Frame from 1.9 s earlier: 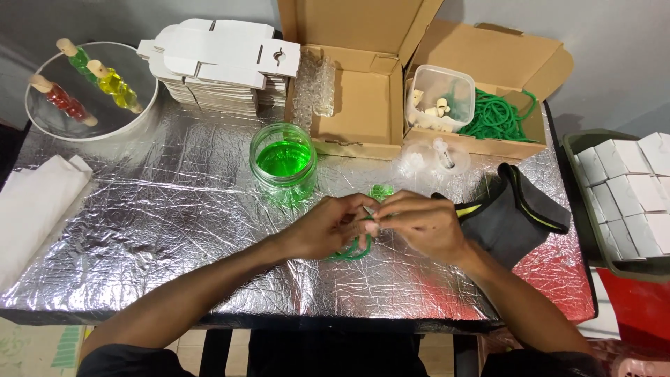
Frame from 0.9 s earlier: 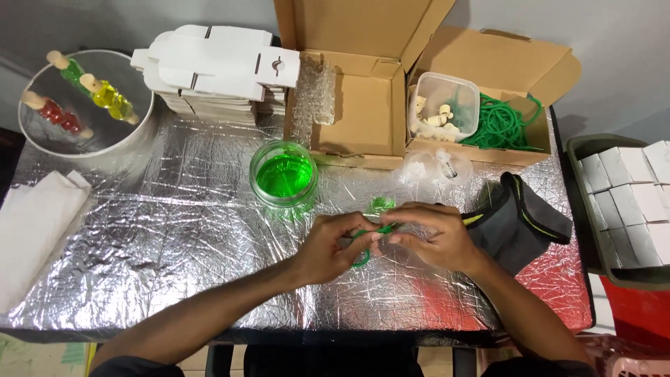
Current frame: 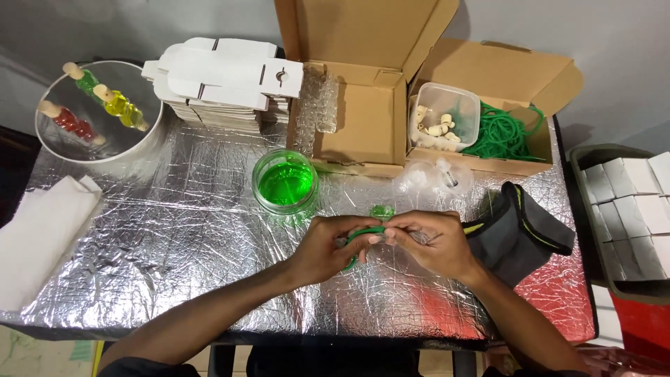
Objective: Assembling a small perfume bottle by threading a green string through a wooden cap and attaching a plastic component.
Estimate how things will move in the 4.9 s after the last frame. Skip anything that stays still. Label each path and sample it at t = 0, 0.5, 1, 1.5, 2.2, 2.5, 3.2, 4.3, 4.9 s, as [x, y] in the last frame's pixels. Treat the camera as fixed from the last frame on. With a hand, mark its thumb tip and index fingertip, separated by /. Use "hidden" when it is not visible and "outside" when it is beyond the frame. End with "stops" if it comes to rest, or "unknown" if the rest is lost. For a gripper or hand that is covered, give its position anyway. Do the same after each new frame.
green string: [361, 234] [352, 234] [347, 229] [342, 232] [342, 257] [344, 254] [344, 262] [378, 242] [347, 253]
small wooden bead: hidden hidden hidden hidden [376, 240] hidden hidden hidden [419, 251]
left hand: [375, 241]/[381, 227] [367, 241]/[378, 228] [362, 229]/[371, 225] [360, 233]/[371, 227] [366, 244]/[377, 233] [368, 243]/[378, 234] [368, 246]/[379, 238] [362, 249]/[372, 243] [368, 242]/[376, 239]
right hand: [393, 234]/[384, 228] [385, 237]/[379, 232] [375, 258]/[350, 242] [374, 256]/[363, 246] [384, 240]/[376, 237] [386, 237]/[378, 233] [386, 242]/[376, 238] [389, 246]/[380, 250] [424, 259]/[415, 250]

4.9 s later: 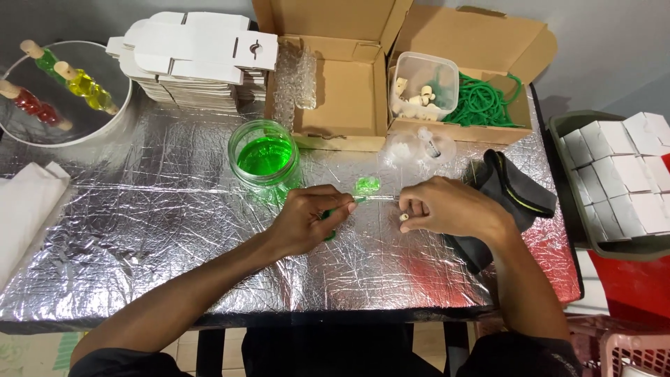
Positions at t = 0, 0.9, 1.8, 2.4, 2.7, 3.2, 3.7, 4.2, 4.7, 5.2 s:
green string: [330, 220] [330, 232] [327, 237] [326, 239] [326, 243] [326, 244] [326, 248] [326, 244] [332, 225] [378, 187]
small wooden bead: [404, 217] [373, 208] [367, 209] [365, 209] [364, 211] [362, 211] [358, 215] [358, 212] [356, 211] [349, 204]
left hand: [351, 208]/[359, 204] [350, 216]/[362, 208] [350, 213]/[360, 206] [350, 215]/[360, 209] [351, 217]/[361, 209] [351, 219]/[362, 211] [354, 224]/[358, 218] [355, 223]/[359, 215] [355, 222]/[359, 210] [351, 213]/[351, 201]
right hand: [409, 224]/[400, 216] [379, 213]/[369, 205] [374, 211]/[364, 207] [376, 213]/[364, 208] [373, 213]/[362, 209] [370, 215]/[357, 207] [368, 219]/[355, 214] [371, 214]/[363, 209] [371, 214]/[364, 210] [431, 161]/[426, 163]

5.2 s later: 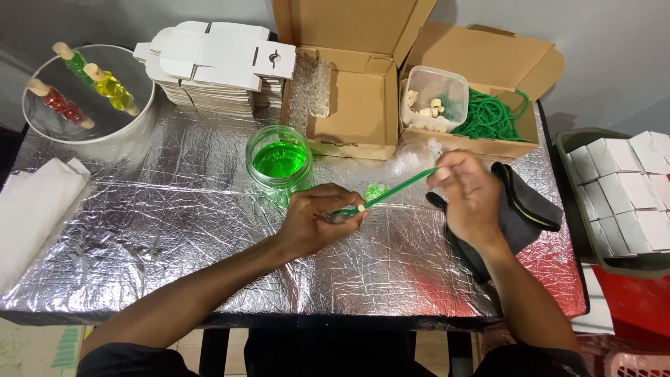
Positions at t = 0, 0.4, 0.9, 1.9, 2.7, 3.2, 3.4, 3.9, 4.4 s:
green string: [389, 193] [434, 178] [388, 221] [393, 210] [384, 194] [394, 229] [396, 224] [396, 206] [397, 200]
left hand: [363, 217]/[363, 205] [365, 218]/[366, 206] [368, 221]/[364, 183] [368, 219]/[372, 198] [353, 208]/[354, 199] [360, 217]/[364, 198] [362, 219]/[365, 198] [360, 216]/[365, 210] [361, 215]/[362, 208]
right hand: [442, 170]/[436, 171] [516, 148]/[509, 151] [420, 218]/[412, 193] [381, 217]/[375, 208] [406, 196]/[401, 195] [393, 215]/[381, 199] [380, 221]/[367, 201] [391, 206]/[384, 202] [413, 193]/[412, 195]

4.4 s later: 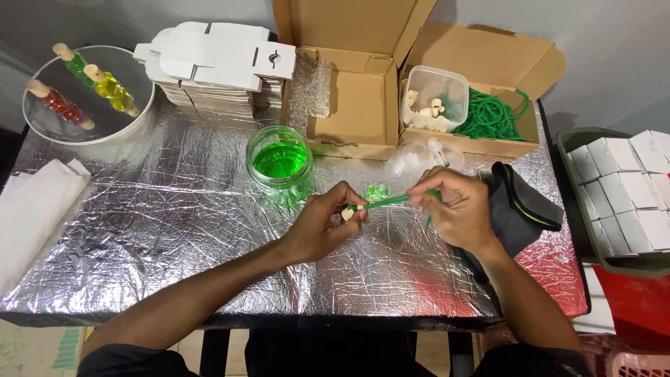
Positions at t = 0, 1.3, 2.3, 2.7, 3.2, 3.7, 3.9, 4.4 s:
green string: [398, 199] [427, 204] [384, 241] [384, 220] [392, 223] [399, 226] [410, 204] [415, 197]
wooden cap: [348, 214] [346, 226] [355, 227] [372, 219] [388, 186] [390, 192] [389, 192] [394, 185]
small wooden bead: [360, 207] [359, 223] hidden hidden hidden hidden [399, 192] [405, 186]
small glass bottle of green perfume: [377, 193] [377, 193] [377, 193] [377, 193] [377, 193] [371, 198] [366, 200] [362, 195]
left hand: [362, 214]/[363, 207] [368, 235]/[354, 229] [372, 245]/[371, 189] [375, 251]/[373, 185] [361, 221]/[367, 198] [365, 216]/[363, 181] [366, 215]/[366, 185] [355, 196]/[358, 180]
right hand: [414, 192]/[413, 194] [496, 182]/[498, 184] [362, 253]/[359, 228] [380, 226]/[367, 213] [391, 190]/[378, 180] [381, 196]/[375, 185] [383, 198]/[374, 186] [395, 191]/[380, 176]

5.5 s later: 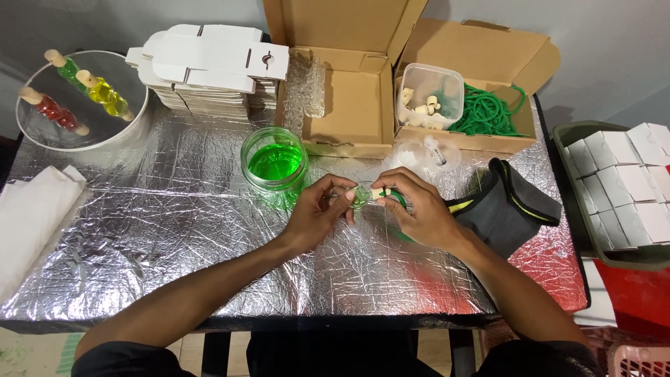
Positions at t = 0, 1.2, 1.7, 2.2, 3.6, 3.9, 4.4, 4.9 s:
left hand: [350, 195]/[356, 185] [352, 199]/[359, 190] [359, 206]/[357, 182] [346, 189]/[360, 185] [355, 218]/[362, 188] [360, 212]/[364, 209] [353, 194]/[369, 204] [357, 210]/[370, 204]

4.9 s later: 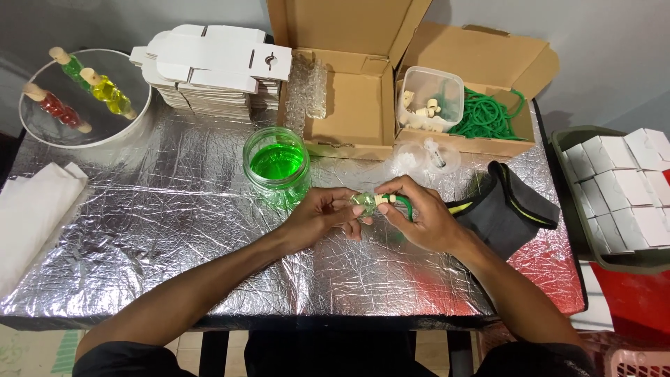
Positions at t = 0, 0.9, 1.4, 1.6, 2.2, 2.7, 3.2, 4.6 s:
green string: [406, 204] [405, 217] [400, 196] [393, 198] [400, 195] [405, 179] [411, 179] [378, 208]
wooden cap: [381, 199] [385, 213] [377, 198] [370, 207] [363, 216] [359, 223] hidden [351, 215]
small wooden bead: [393, 198] [396, 212] [387, 194] [378, 200] [371, 212] hidden hidden hidden
small glass bottle of green perfume: [364, 202] [364, 215] [359, 201] [355, 212] [353, 217] [354, 229] [345, 213] [349, 226]
left hand: [358, 210]/[371, 204] [363, 230]/[370, 216] [360, 216]/[365, 201] [366, 222]/[368, 205] [367, 227]/[371, 211] [365, 216]/[370, 219] [356, 199]/[361, 196] [358, 199]/[358, 198]
right hand: [383, 205]/[379, 191] [385, 217]/[387, 228] [390, 207]/[378, 190] [384, 208]/[375, 200] [391, 195]/[390, 212] [427, 170]/[420, 171] [463, 165]/[459, 163] [397, 234]/[404, 230]

